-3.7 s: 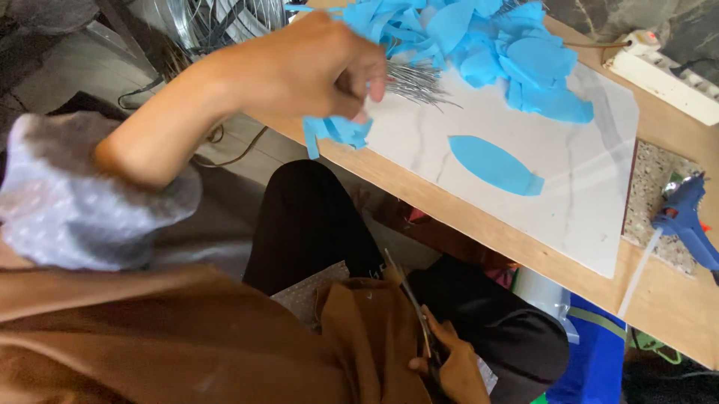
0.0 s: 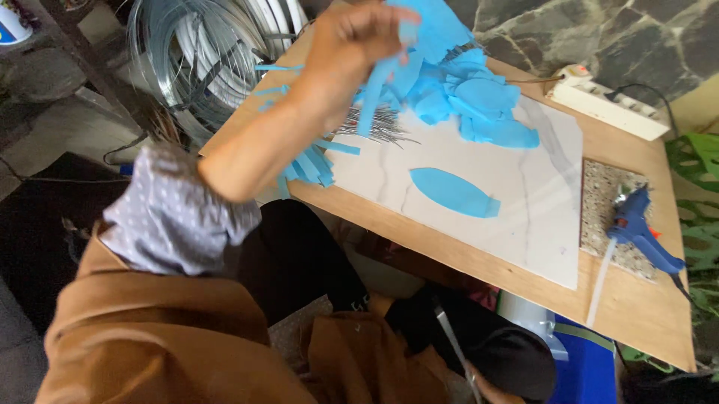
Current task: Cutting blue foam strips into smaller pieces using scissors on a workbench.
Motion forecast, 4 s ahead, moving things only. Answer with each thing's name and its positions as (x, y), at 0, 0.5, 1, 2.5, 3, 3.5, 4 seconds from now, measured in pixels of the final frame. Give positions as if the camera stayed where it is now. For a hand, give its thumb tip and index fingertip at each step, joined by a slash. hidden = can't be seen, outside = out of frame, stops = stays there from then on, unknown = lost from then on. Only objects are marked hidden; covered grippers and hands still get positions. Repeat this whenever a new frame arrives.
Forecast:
black-handled scissors: hidden (450, 285) (449, 277) (450, 283) (447, 289) (446, 296) (440, 301)
blue foam strip: (374, 88) (441, 238) (444, 259) (450, 254) (433, 256) (422, 243) (412, 235)
left hand: (409, 44)/(416, 26) (450, 227)/(452, 224) (447, 252)/(445, 258) (447, 254)/(443, 264) (443, 252)/(436, 259) (437, 245)/(432, 233) (428, 236)/(421, 217)

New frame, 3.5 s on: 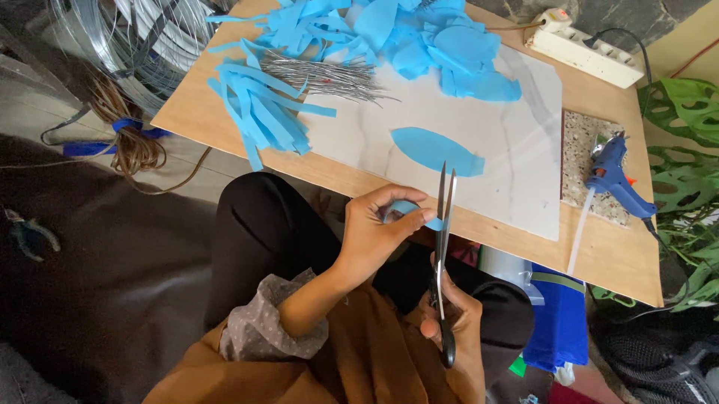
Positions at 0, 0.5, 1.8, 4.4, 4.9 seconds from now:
black-handled scissors: (442, 264) (434, 269) (419, 297) (404, 303) hidden
blue foam strip: (416, 212) (405, 204) (373, 173) hidden hidden
left hand: (431, 213)/(425, 200) (422, 205)/(414, 184) (361, 196)/(378, 170) outside outside
right hand: (426, 327)/(429, 259) (416, 327)/(426, 264) (401, 338)/(417, 285) (405, 312)/(402, 299) unknown

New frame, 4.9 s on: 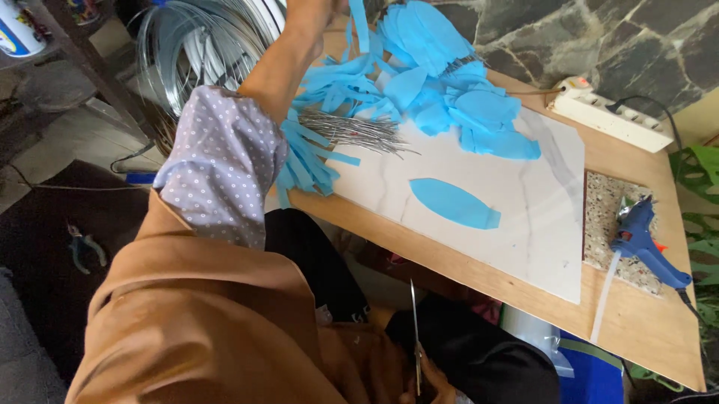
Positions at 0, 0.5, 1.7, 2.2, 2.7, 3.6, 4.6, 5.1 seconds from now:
blue foam strip: (359, 22) (373, 40) (413, 274) (424, 295) (427, 296) (425, 283) (395, 268) (390, 261)
left hand: (362, 13)/(345, 23) (367, 7)/(352, 21) (417, 259)/(417, 259) (427, 284)/(428, 286) (430, 288)/(431, 290) (421, 281)/(419, 289) (410, 269)/(406, 262) (406, 264)/(399, 252)

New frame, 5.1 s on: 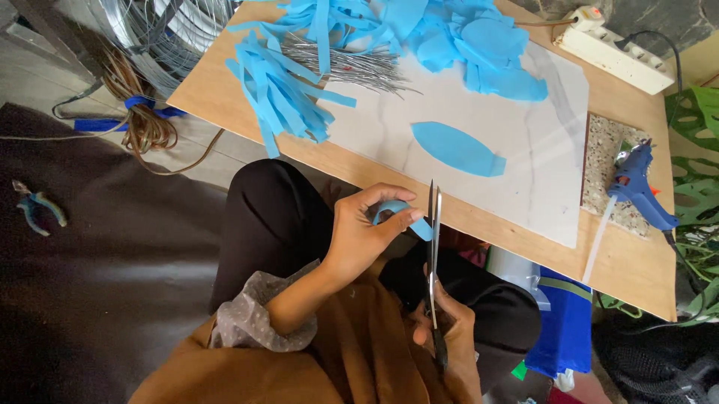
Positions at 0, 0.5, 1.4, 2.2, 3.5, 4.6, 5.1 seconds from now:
black-handled scissors: (433, 275) (426, 281) (426, 283) (420, 292) (445, 295) (440, 286) (440, 288)
blue foam strip: (402, 210) (401, 212) (412, 241) (392, 250) (353, 111) hidden hidden
blue foam strip: (322, 31) (322, 31) (322, 31) (322, 31) (322, 31) (322, 31) (353, 12)
left hand: (420, 213)/(412, 201) (418, 212)/(411, 197) (414, 244)/(421, 191) (399, 260)/(407, 168) (341, 81)/(347, 53) outside unknown
right hand: (410, 321)/(422, 273) (406, 321)/(417, 274) (409, 326)/(411, 296) (429, 358)/(404, 291) (432, 340)/(439, 283) (439, 311)/(436, 284) (430, 315)/(434, 282)

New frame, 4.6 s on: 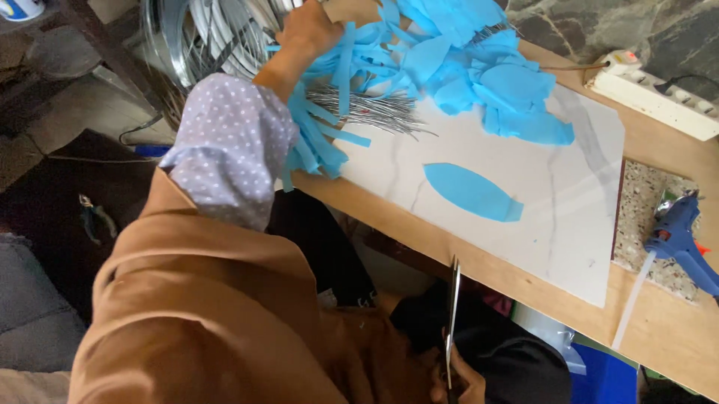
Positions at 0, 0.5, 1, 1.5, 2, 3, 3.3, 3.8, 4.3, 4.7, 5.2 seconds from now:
black-handled scissors: (451, 334) (449, 336) (464, 343) (437, 320) (427, 314) (437, 315) (437, 318) (436, 327) (437, 330) (442, 333) (460, 339)
blue foam strip: (345, 70) (355, 64) (388, 47) (423, 273) (414, 282) (425, 297) (426, 302) (428, 293) (409, 284) (411, 282) (439, 292)
right hand: (447, 361)/(447, 331) (435, 366)/(444, 329) (433, 397)/(460, 325) (415, 392)/(431, 295) (407, 387)/(419, 296) (419, 388)/(413, 320) (414, 392)/(415, 317) (412, 398)/(424, 316) (412, 398)/(429, 322) (416, 398)/(434, 320) outside/(452, 327)

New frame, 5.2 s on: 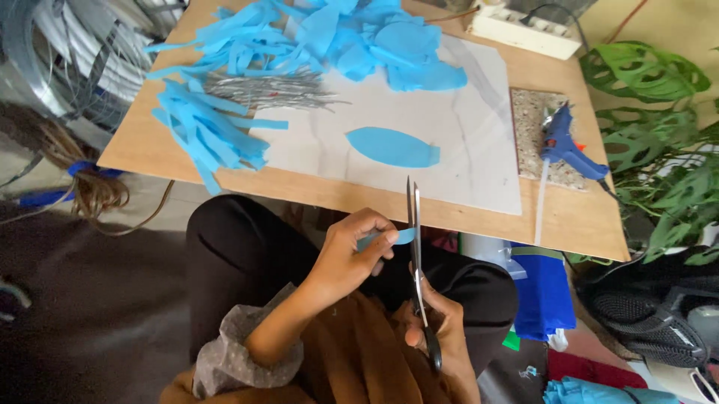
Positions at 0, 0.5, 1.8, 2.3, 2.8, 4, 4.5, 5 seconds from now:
black-handled scissors: (417, 274) (427, 278) (422, 284) (417, 286) (419, 290) hidden hidden (422, 276)
blue foam strip: (386, 237) (394, 240) (387, 245) (378, 233) (354, 218) hidden hidden hidden
left hand: (394, 234)/(392, 243) (420, 238)/(418, 240) (408, 243)/(408, 246) (400, 236)/(396, 236) (360, 218)/(363, 219) (196, 84)/(181, 76) (283, 4)/outside outside
right hand: (407, 337)/(408, 267) (418, 343)/(420, 268) (414, 348)/(417, 275) (410, 352)/(414, 279) (408, 351)/(416, 282) unknown

